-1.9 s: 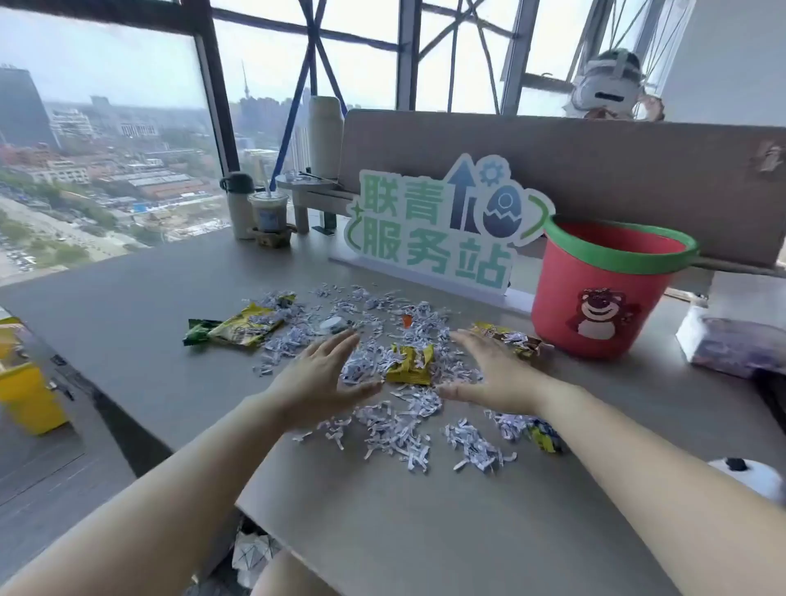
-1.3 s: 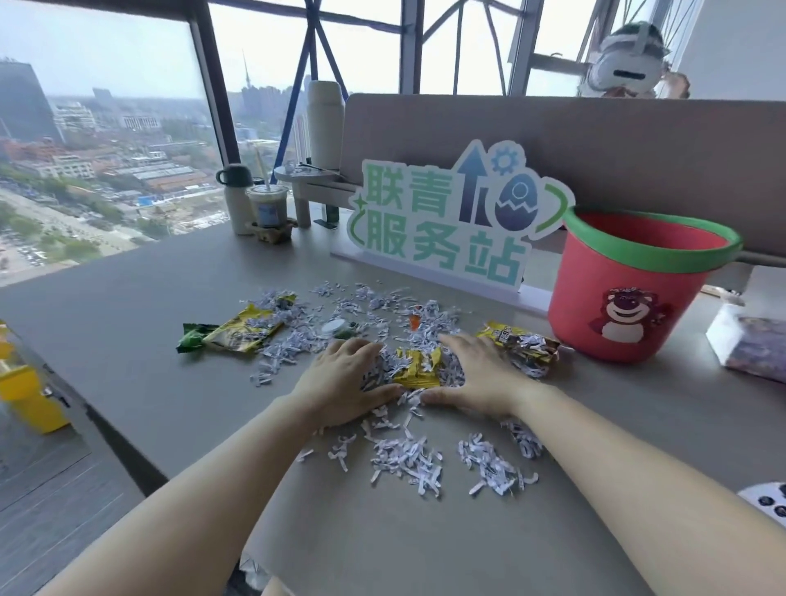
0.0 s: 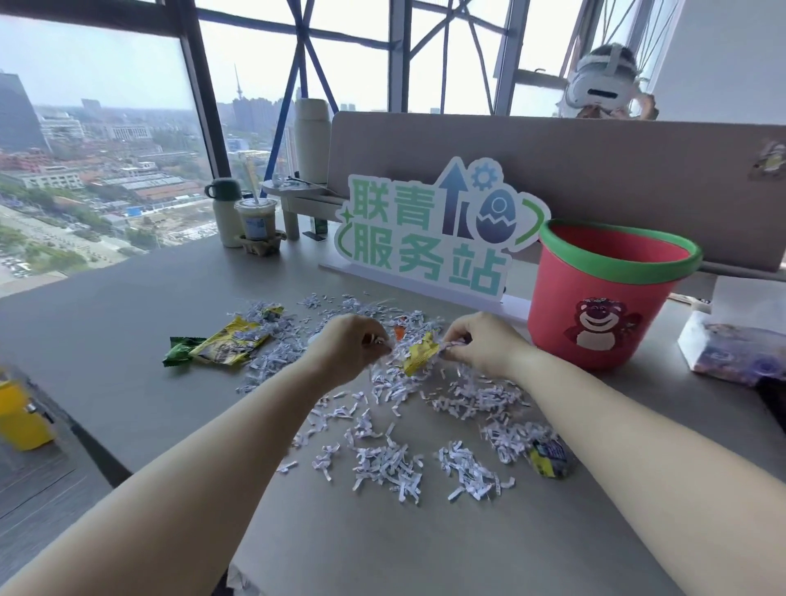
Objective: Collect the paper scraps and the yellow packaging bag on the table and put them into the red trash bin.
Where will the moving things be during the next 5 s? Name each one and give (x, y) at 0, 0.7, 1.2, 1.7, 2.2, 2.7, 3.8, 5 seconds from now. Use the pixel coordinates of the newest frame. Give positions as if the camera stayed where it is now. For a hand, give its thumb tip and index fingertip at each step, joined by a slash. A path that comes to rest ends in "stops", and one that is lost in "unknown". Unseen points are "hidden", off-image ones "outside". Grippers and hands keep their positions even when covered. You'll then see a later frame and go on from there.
white shredded paper scraps: (405, 356) (473, 315) (600, 211) (600, 239) (478, 402) (478, 402) (458, 379) (464, 389)
small yellow packaging bag: (420, 354) (421, 385) (421, 385) (421, 385) (421, 385) (421, 385) (428, 378) (425, 315)
yellow and brown snack wrapper: (501, 352) (501, 352) (501, 352) (501, 352) (501, 352) (501, 352) (476, 354) (492, 286)
left hand: (391, 344)/(388, 338) (457, 311)/(452, 308) (568, 212)/(559, 213) (605, 218)/(598, 218) (596, 228)/(595, 232) (498, 281)/(486, 248) (456, 400)/(431, 337) (438, 337)/(423, 284)
right hand: (436, 351)/(441, 346) (484, 320)/(486, 318) (590, 211)/(592, 210) (607, 235)/(606, 233) (610, 239)/(599, 236) (524, 275)/(515, 259) (472, 379)/(480, 350) (497, 295)/(498, 291)

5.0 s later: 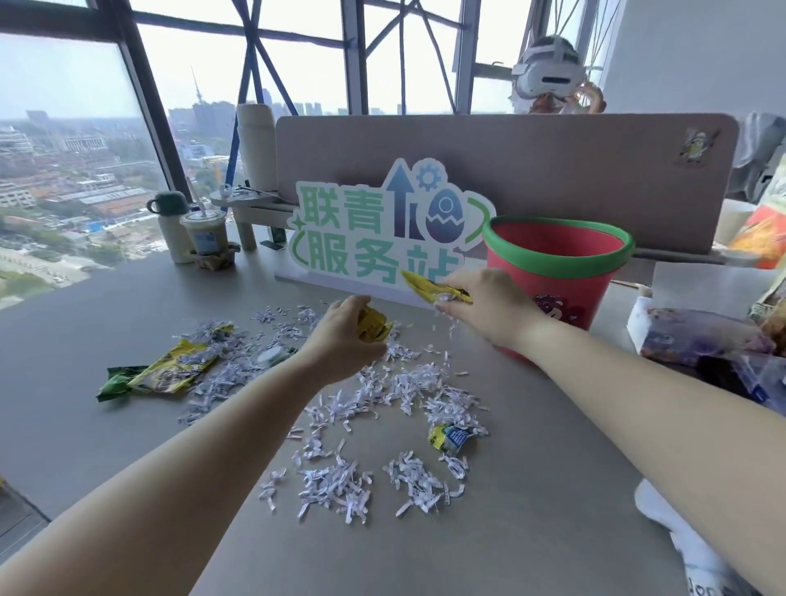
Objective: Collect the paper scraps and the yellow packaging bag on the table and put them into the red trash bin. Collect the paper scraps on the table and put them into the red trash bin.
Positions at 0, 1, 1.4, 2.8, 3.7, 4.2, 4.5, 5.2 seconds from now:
white shredded paper scraps: (405, 391) (405, 391) (405, 391) (383, 383) (391, 364) (393, 361) (394, 350) (505, 215)
yellow and brown snack wrapper: (436, 290) (563, 255) hidden hidden hidden hidden hidden hidden
small blue and yellow wrapper: (450, 437) (450, 437) (450, 437) (425, 409) (421, 371) (423, 367) (424, 351) (526, 214)
left hand: (385, 347)/(368, 292) (569, 232)/(541, 211) (540, 220)/(528, 190) (375, 418)/(353, 356) (385, 373)/(381, 354) (382, 366)/(375, 355) (383, 350)/(374, 343) (454, 236)/(443, 237)
right hand: (439, 300)/(441, 295) (554, 235)/(563, 233) (555, 208)/(557, 206) (396, 427)/(418, 345) (394, 376)/(401, 357) (404, 374)/(404, 361) (400, 359)/(405, 344) (493, 222)/(500, 218)

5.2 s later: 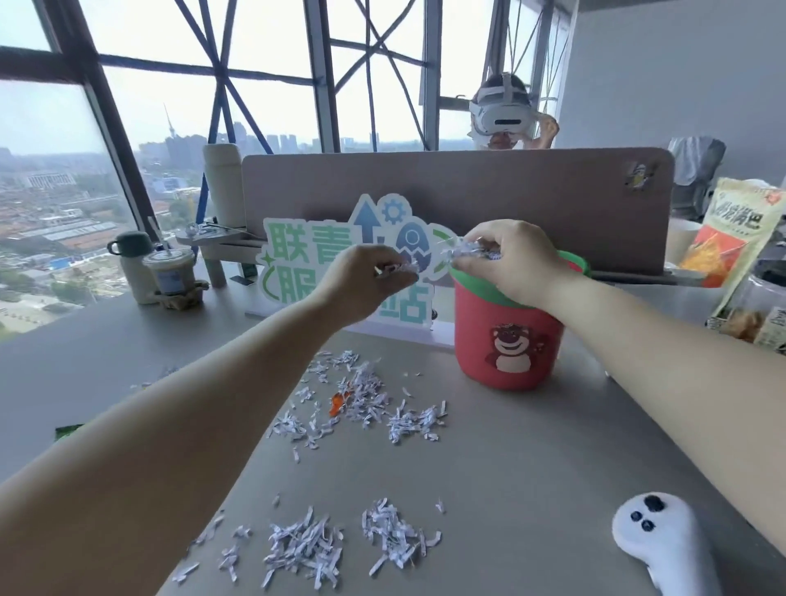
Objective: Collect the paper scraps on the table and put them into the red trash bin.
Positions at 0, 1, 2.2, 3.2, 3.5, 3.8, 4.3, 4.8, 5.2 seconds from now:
white shredded paper scraps: (464, 249) (519, 270) (331, 540) (324, 458) (316, 431) (314, 423) (321, 424) (334, 424) (355, 382)
small orange scrap: (336, 403) (336, 403) (336, 403) (336, 403) (321, 410) (322, 404) (308, 420) (321, 421) (336, 385)
left hand: (417, 272)/(407, 272) (504, 247)/(505, 236) (306, 429)/(299, 382) (309, 493)/(264, 421) (312, 457)/(273, 399) (311, 435)/(286, 391) (310, 431)/(303, 413) (314, 430)/(311, 424) (333, 393)/(328, 385)
right hand: (454, 257)/(461, 252) (502, 274)/(514, 250) (370, 432)/(379, 377) (350, 474)/(380, 386) (325, 445)/(355, 367) (317, 428)/(334, 366) (320, 426)/(324, 409) (338, 425)/(341, 424) (348, 389)/(356, 389)

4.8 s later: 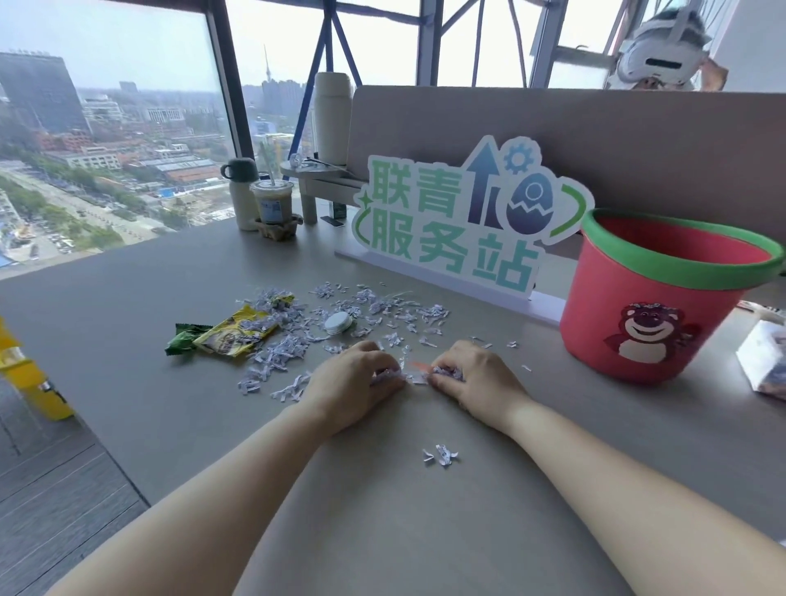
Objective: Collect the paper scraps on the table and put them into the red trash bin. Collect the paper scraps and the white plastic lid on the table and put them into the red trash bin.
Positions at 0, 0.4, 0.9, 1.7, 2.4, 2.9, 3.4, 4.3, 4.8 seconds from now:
white shredded paper scraps: (418, 375) (449, 337) (533, 259) (679, 186) (671, 253) (453, 384) (453, 384) (453, 384) (368, 328)
small orange scrap: (421, 367) (448, 331) (516, 251) (686, 162) hidden hidden hidden hidden hidden
left hand: (406, 376)/(401, 369) (435, 342)/(428, 333) (485, 273)/(472, 265) (661, 183)/(619, 192) (667, 213)/(665, 212) (653, 206)/(654, 213) (492, 292)/(488, 253) (348, 398)/(309, 336) (361, 357)/(332, 303)
right hand: (429, 376)/(431, 376) (452, 341)/(457, 343) (516, 265)/(537, 279) (680, 179)/(685, 189) (674, 215)/(669, 227) (697, 211)/(664, 219) (546, 250)/(536, 241) (398, 406)/(430, 332) (374, 352)/(404, 296)

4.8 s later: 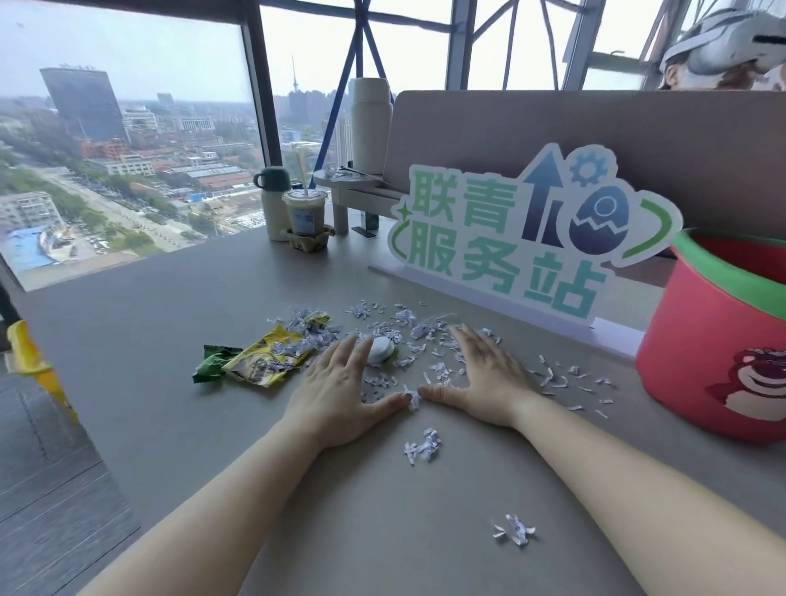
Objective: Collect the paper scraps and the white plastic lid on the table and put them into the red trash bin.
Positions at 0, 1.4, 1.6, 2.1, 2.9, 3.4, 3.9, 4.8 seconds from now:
white shredded paper scraps: (411, 356) (407, 350) (415, 357) (473, 332) (582, 339) (553, 369) (573, 331) (758, 287)
white plastic lid: (379, 349) (382, 355) (386, 357) (416, 351) (505, 412) (501, 411) (522, 363) outside
left hand: (408, 394)/(373, 328) (398, 361)/(396, 337) (401, 362)/(400, 339) (437, 350)/(438, 323) (520, 372)/(525, 352) (512, 432)/(503, 388) (535, 387)/(528, 335) outside/(783, 232)
right hand: (423, 388)/(452, 321) (425, 352)/(426, 349) (431, 356)/(431, 354) (487, 335)/(486, 335) (614, 344)/(613, 341) (583, 374)/(581, 372) (613, 340)/(611, 337) outside

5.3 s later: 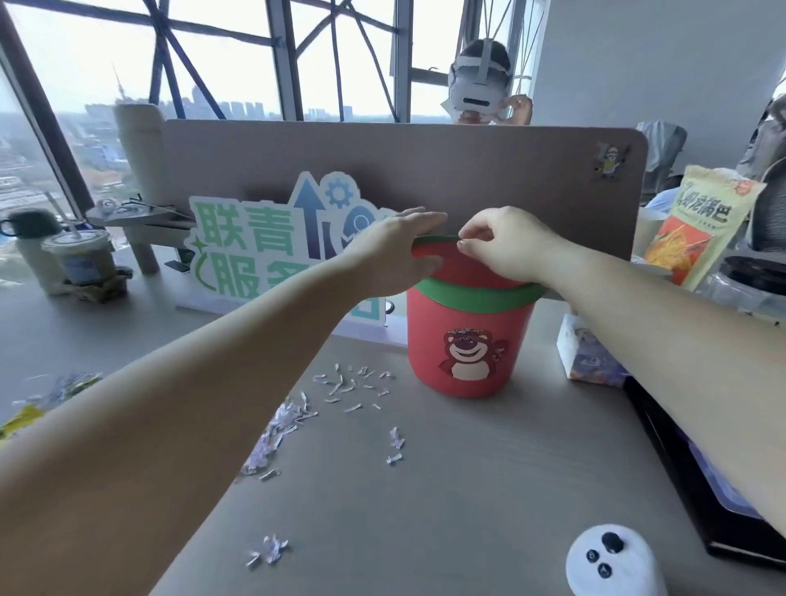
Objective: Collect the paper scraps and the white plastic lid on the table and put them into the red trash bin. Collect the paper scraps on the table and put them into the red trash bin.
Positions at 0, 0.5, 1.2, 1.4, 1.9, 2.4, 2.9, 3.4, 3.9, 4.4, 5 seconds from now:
white shredded paper scraps: (276, 433) (276, 433) (276, 433) (264, 430) (239, 415) (243, 420) (250, 415) (307, 346) (375, 257) (463, 239) (476, 269)
small green wrapper: (155, 419) (155, 419) (155, 419) (155, 419) (162, 430) (169, 440) (164, 438) (200, 375) (304, 278) (423, 207) hidden
left hand: (439, 255)/(445, 210) (284, 381)/(276, 314) (201, 494)/(143, 416) (197, 471)/(145, 405) (203, 427)/(181, 384) (200, 433)/(196, 404) (195, 435)/(195, 416) (233, 379)/(232, 361) (338, 284)/(335, 269) (451, 218)/(443, 211) (470, 235)/(465, 234)
right hand: (458, 239)/(457, 235) (336, 327)/(339, 308) (255, 510)/(303, 398) (227, 488)/(279, 386) (211, 440)/(247, 380) (226, 431)/(239, 418) (247, 422)/(258, 424) (273, 356)/(286, 362) (360, 257)/(377, 264) (462, 230)/(474, 238) (484, 242)/(482, 246)

